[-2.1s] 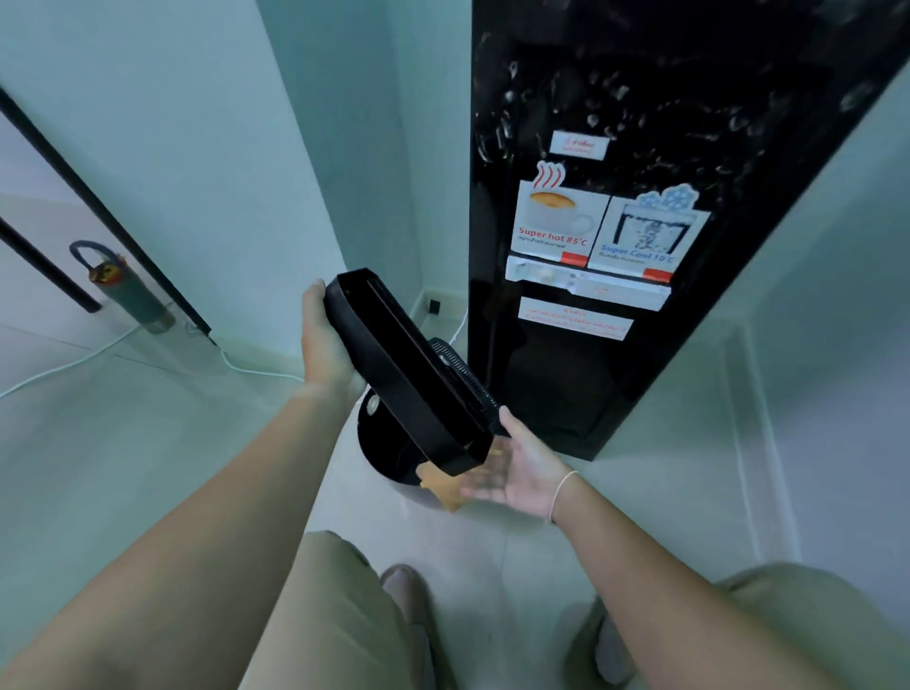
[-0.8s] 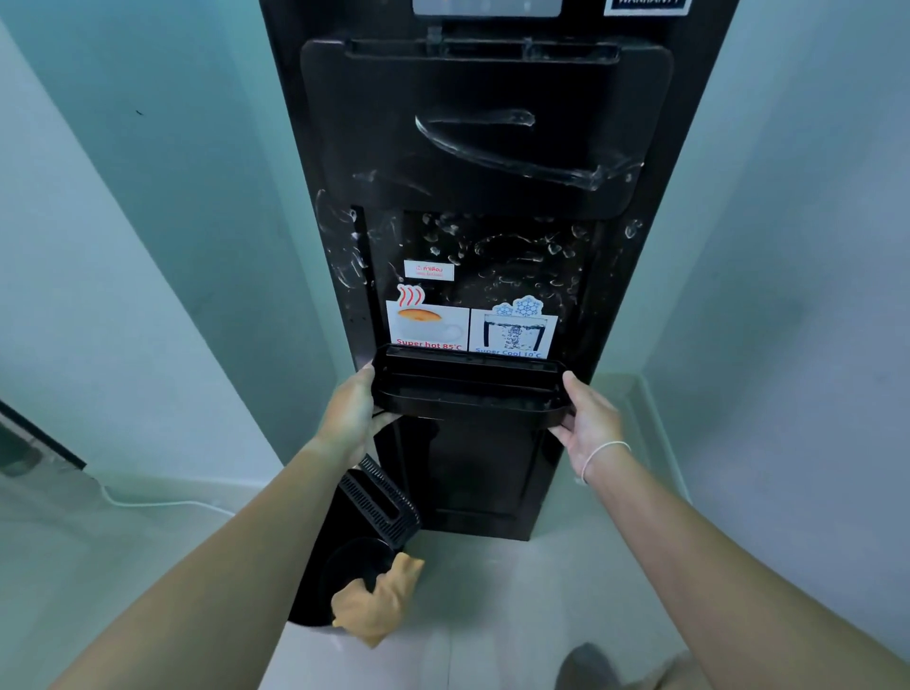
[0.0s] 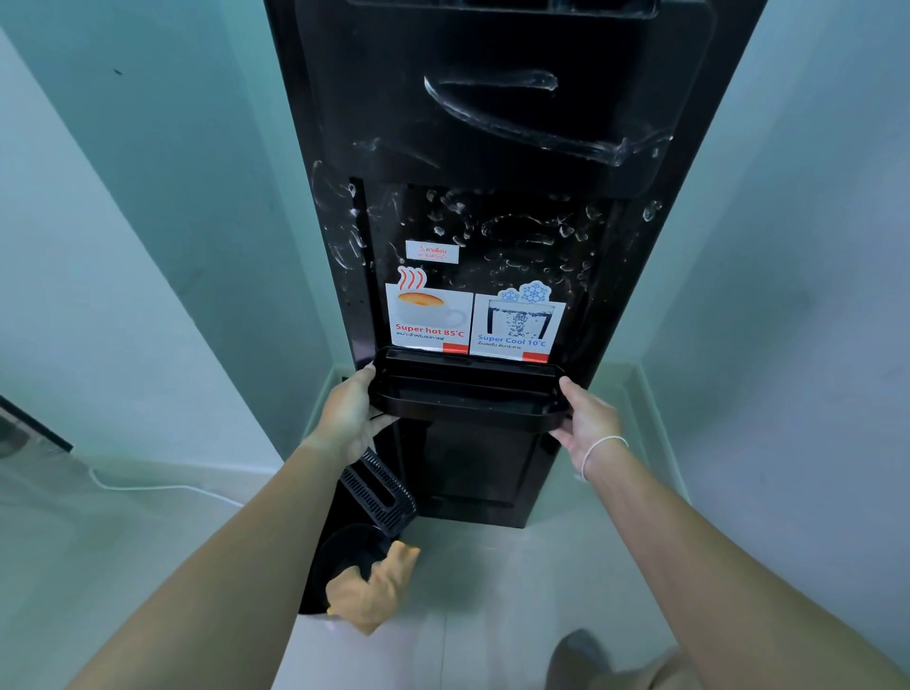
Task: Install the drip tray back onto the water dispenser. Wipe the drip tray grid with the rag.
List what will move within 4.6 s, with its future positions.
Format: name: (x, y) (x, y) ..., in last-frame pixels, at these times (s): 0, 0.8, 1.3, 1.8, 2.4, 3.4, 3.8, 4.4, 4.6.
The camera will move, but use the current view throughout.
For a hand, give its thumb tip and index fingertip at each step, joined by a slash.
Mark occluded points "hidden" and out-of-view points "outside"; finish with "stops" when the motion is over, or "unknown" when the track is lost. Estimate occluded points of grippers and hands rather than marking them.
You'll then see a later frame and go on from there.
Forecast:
black slotted drip tray grid: (375, 488) (375, 488) (375, 488) (366, 480) (302, 487) (279, 470) (297, 495) (289, 506) (297, 524)
orange rag: (371, 589) (371, 589) (371, 589) (376, 593) (379, 519) (295, 525) (332, 426) (336, 463) (354, 441)
left hand: (374, 368)/(393, 369) (350, 448)/(362, 454) (335, 493)/(342, 500) (363, 499)/(343, 504) (293, 509)/(303, 501) (261, 500)/(281, 480) (271, 514)/(298, 490) (264, 520)/(288, 499) (269, 532)/(296, 511)
right hand: (556, 380)/(553, 380) (536, 445)/(529, 456) (428, 508)/(428, 512) (371, 578)/(396, 564) (372, 514)/(372, 505) (289, 550)/(291, 535) (330, 423)/(322, 424) (328, 456)/(326, 452) (354, 438)/(346, 434)

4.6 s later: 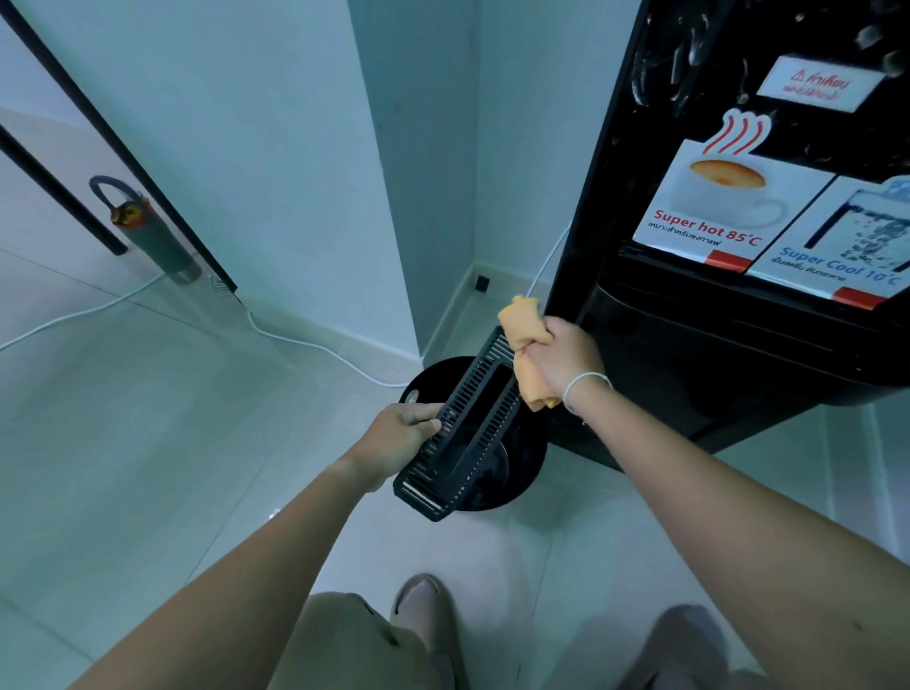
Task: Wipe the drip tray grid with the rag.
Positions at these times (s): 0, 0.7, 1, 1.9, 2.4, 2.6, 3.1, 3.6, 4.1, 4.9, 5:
black slotted drip tray grid: (466, 423) (461, 440) (464, 437) (458, 336) (439, 326) (450, 378) (460, 367) (461, 413) (457, 410) (427, 402) (431, 407)
orange rag: (528, 349) (461, 382) (501, 357) (497, 427) (473, 437) (502, 391) (473, 407) (483, 398) (477, 419) (532, 465) (544, 482)
left hand: (435, 422)/(466, 409) (439, 416)/(449, 430) (438, 422)/(467, 423) (435, 364)/(460, 346) (455, 322)/(467, 344) (429, 335)/(491, 368) (449, 332)/(491, 381) (459, 367)/(502, 396) (456, 360)/(493, 397) (419, 362)/(449, 405) (425, 367)/(452, 411)
right hand: (537, 346)/(525, 339) (490, 394)/(468, 373) (523, 362)/(515, 357) (482, 417)/(487, 407) (467, 441)/(470, 444) (493, 387)/(493, 368) (483, 417)/(478, 420) (491, 376)/(476, 362) (472, 411)/(467, 406) (539, 469)/(548, 452) (552, 484)/(559, 472)

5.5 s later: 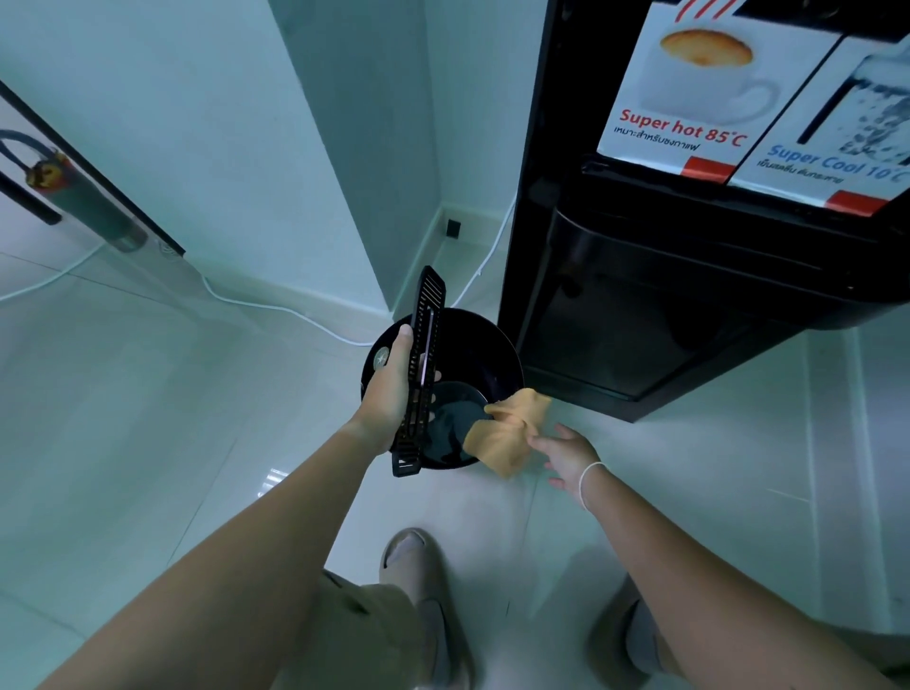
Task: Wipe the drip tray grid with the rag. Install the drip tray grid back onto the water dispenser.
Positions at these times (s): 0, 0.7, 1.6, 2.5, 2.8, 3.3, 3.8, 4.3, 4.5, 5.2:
black slotted drip tray grid: (419, 370) (521, 319) (789, 245) (746, 225) (740, 222) (738, 221) (727, 226) stops
left hand: (409, 328)/(440, 371) (503, 340)/(513, 338) (565, 199)/(540, 183) (558, 192)/(570, 180) (565, 193)/(581, 184) (565, 197)/(580, 191) (594, 169)/(585, 192) (591, 168)/(584, 206) (539, 207)/(524, 246) (496, 406)/(500, 403)
right hand: (526, 435)/(556, 425) (603, 284)/(535, 319) outside (891, 258)/(898, 247) (878, 260)/(886, 249) (862, 239)/(829, 254) (851, 234)/(833, 258) (888, 231)/(829, 270) (885, 299)/(797, 320) (555, 442)/(552, 434)

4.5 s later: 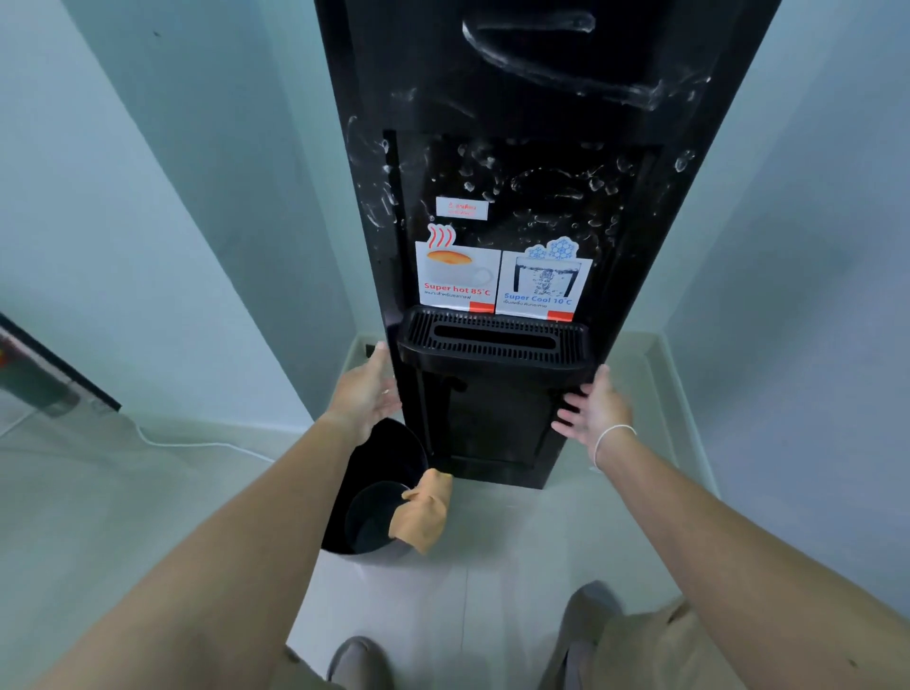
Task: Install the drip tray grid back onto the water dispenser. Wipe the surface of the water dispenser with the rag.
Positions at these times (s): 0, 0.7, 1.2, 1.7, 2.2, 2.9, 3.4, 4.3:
orange rag: (422, 509) (419, 510) (421, 520) (408, 472) (371, 413) (531, 51) (467, 90) (471, 83)
left hand: (386, 343)/(390, 367) (399, 490)/(405, 488) (415, 491)/(418, 496) (378, 420)/(378, 423) (315, 273)/(308, 285) outside outside outside
right hand: (596, 367)/(571, 387) (451, 512)/(452, 507) (442, 496)/(442, 489) (426, 472)/(435, 462) (477, 367)/(495, 376) outside outside outside

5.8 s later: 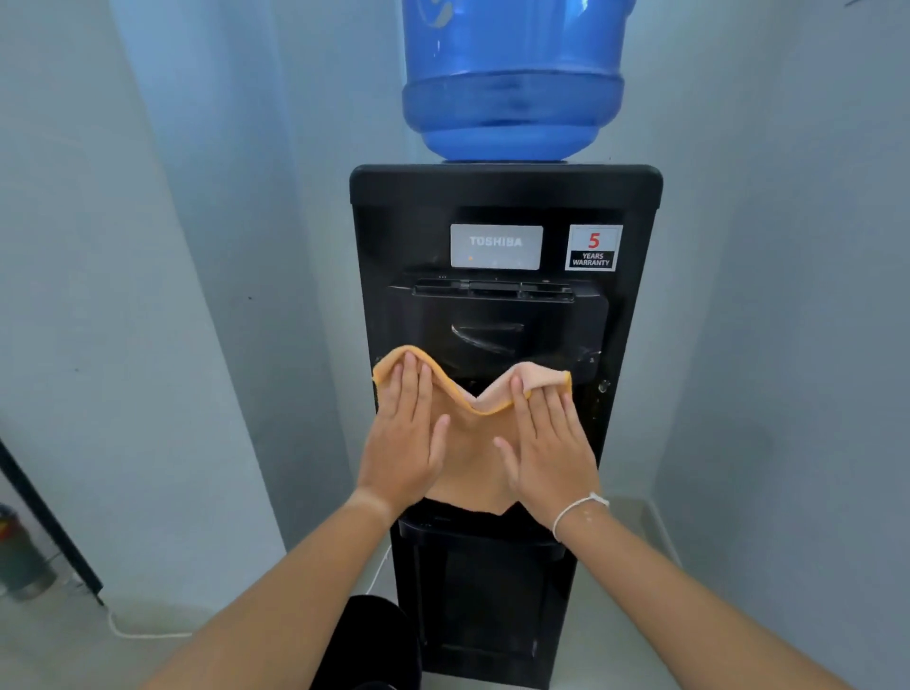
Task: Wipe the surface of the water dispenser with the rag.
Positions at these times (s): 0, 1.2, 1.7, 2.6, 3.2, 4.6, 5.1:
orange rag: (473, 434) (429, 401) (517, 405) (488, 384) (490, 422) (491, 443) (467, 441)
left hand: (440, 412)/(419, 365) (402, 404)/(401, 336) (499, 407)/(508, 342) (450, 397)/(453, 330) (449, 425)/(444, 358) (448, 457)/(435, 401) (428, 449)/(412, 399)
right hand: (497, 442)/(523, 381) (417, 383)/(428, 328) (531, 393)/(561, 339) (503, 370)/(518, 316) (521, 418)/(556, 369) (515, 426)/(552, 392) (485, 411)/(517, 376)

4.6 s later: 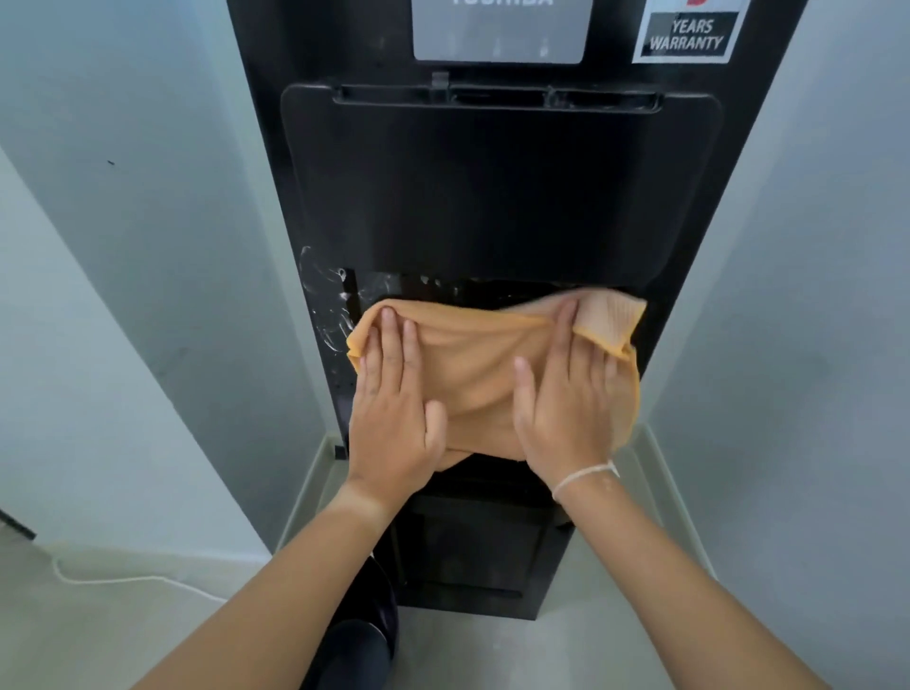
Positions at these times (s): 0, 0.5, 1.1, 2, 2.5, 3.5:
orange rag: (486, 377) (452, 374) (389, 388) (376, 362) (383, 354) (480, 428)
left hand: (424, 397)/(404, 317) (393, 386)/(370, 315) (368, 414)/(361, 348) (363, 389)/(354, 321) (344, 369)/(329, 294) (414, 452)/(396, 394)
right hand: (522, 353)/(578, 301) (479, 330)/(527, 278) (396, 400)/(391, 359) (369, 356)/(366, 305) (402, 342)/(406, 295) (538, 444)/(556, 392)

